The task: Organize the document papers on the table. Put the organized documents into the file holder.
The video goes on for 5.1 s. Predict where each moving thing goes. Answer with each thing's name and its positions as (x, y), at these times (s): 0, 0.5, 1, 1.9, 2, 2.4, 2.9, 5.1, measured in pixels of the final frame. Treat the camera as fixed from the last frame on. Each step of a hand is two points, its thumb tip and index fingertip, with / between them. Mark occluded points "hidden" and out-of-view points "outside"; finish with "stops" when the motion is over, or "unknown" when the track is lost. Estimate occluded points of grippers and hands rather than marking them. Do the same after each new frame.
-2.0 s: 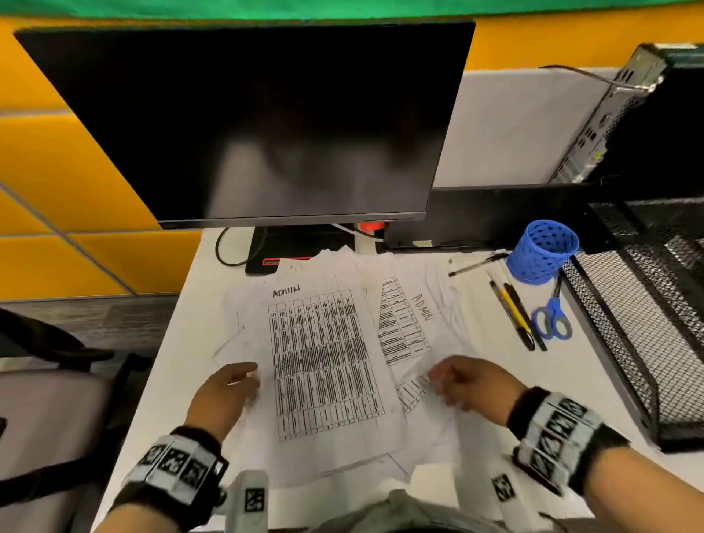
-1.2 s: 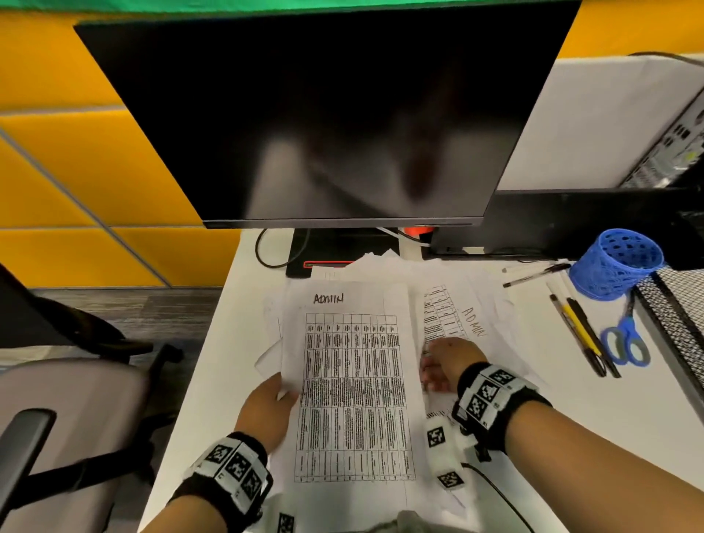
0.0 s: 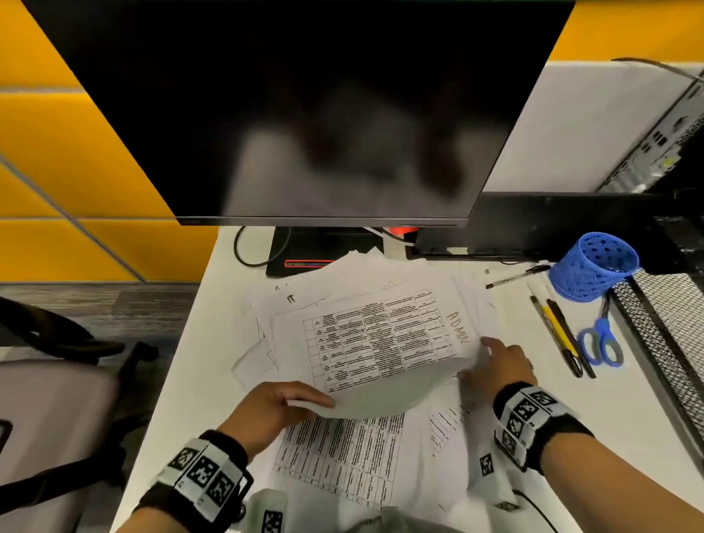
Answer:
paper stack headed "ADMIN": (350, 429) (359, 406) (362, 420) (353, 347) (360, 339) (379, 304) (391, 283) hidden
left hand: (311, 414)/(329, 405) (318, 377)/(318, 369) (315, 397)/(320, 387) (283, 318)/(281, 299) (297, 305)/(292, 287) (319, 287)/(289, 257) (320, 276)/(302, 242) unknown
right hand: (460, 371)/(483, 342) (483, 342)/(482, 343) (467, 341)/(455, 333) (468, 329)/(465, 326) (463, 332)/(460, 327) (457, 296)/(448, 287) (457, 296)/(454, 278) unknown

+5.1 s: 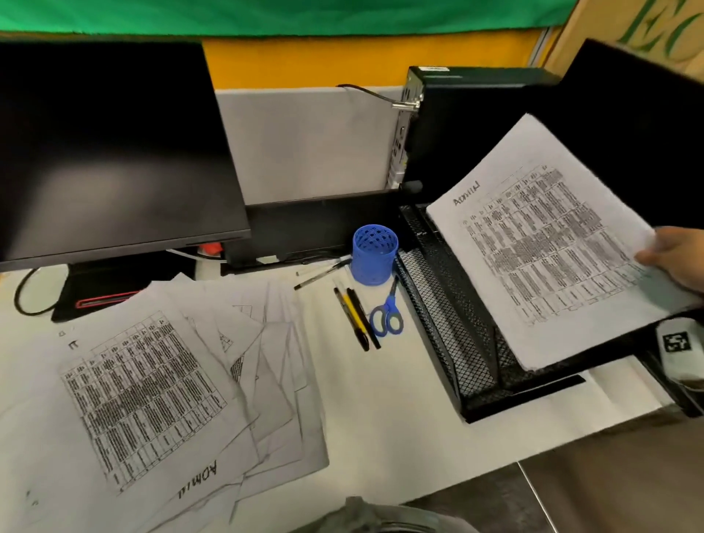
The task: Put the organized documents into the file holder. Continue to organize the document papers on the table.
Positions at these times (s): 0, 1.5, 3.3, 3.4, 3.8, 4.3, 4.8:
paper stack headed "IT": (143, 396) (143, 396) (119, 439) (113, 429) (98, 464) (84, 489) (85, 438)

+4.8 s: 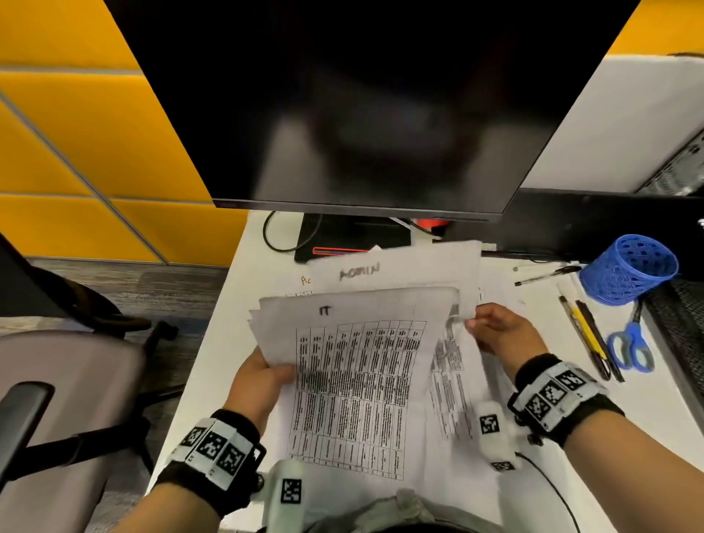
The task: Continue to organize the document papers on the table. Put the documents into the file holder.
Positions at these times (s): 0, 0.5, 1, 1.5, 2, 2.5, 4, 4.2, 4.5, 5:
paper stack headed "IT": (357, 385) (340, 430) (348, 391) (391, 334) (460, 244) (436, 296) (489, 290) hidden hidden hidden
left hand: (300, 376)/(301, 344) (280, 367)/(279, 372) (294, 367)/(293, 348) (329, 294)/(321, 274) (374, 257)/(346, 210) (372, 283)/(337, 241) (431, 321)/(434, 300) unknown
right hand: (465, 327)/(468, 320) (418, 343)/(414, 331) (429, 341)/(423, 340) (474, 311)/(457, 318) (515, 281)/(534, 244) (489, 320)/(504, 283) (573, 359)/(562, 347) unknown

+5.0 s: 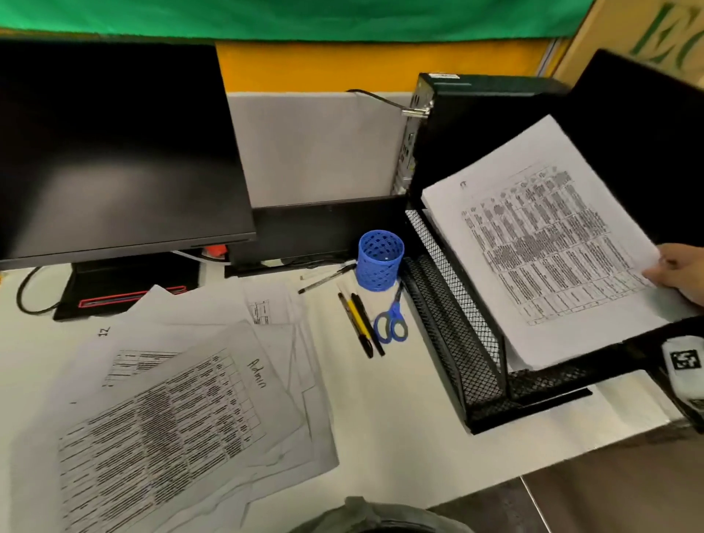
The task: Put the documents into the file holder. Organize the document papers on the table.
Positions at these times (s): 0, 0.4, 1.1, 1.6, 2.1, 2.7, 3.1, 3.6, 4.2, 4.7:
paper stack headed "Admin" in brown ink: (160, 440) (160, 440) (160, 440) (160, 440) (159, 450) (105, 496) (124, 495) (101, 497) (82, 370) (103, 451)

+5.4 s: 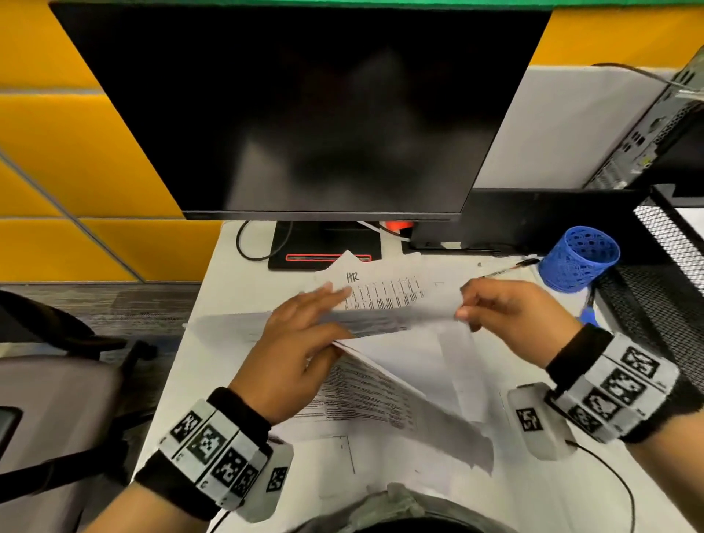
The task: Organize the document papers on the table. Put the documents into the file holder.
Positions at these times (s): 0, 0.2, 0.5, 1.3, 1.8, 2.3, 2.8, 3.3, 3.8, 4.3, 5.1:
paper stack headed "Admin" in brown ink: (368, 385) (365, 393) (358, 409) (363, 331) (371, 277) (408, 212) (400, 274) (409, 270) (454, 260) hidden hidden
left hand: (335, 348)/(358, 339) (327, 356)/(354, 344) (338, 366)/(348, 330) (288, 283)/(292, 275) (297, 265)/(302, 247) (327, 247)/(323, 218) (328, 273)/(317, 238) (342, 305)/(348, 290) (403, 298)/(402, 274) unknown
right hand: (453, 312)/(465, 326) (426, 328)/(422, 339) (444, 349)/(463, 341) (481, 349)/(481, 353) (448, 325)/(432, 316) (465, 257)/(470, 229) (463, 292)/(457, 266) (464, 318)/(453, 300) (540, 338)/(527, 318) unknown

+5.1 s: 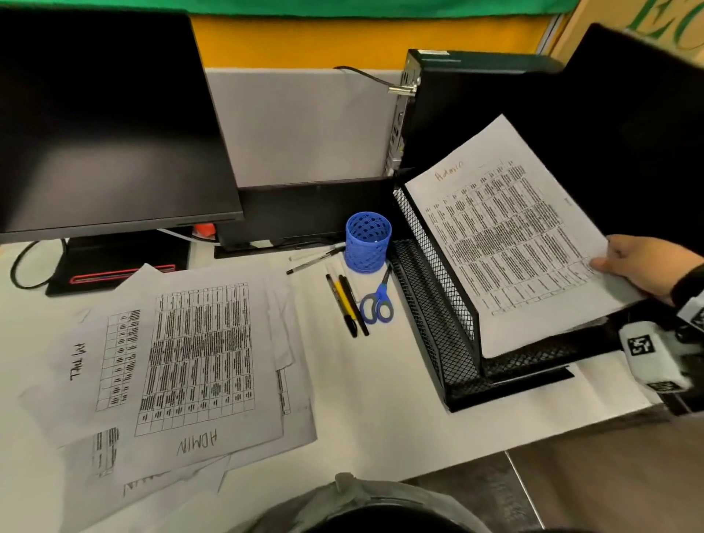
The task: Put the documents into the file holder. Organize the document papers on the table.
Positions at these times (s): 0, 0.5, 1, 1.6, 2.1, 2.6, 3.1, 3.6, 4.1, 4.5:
paper stack headed "ADMIN": (198, 360) (198, 360) (198, 360) (198, 360) (205, 362) (203, 352) (123, 378) (60, 384) (68, 455) (96, 375)

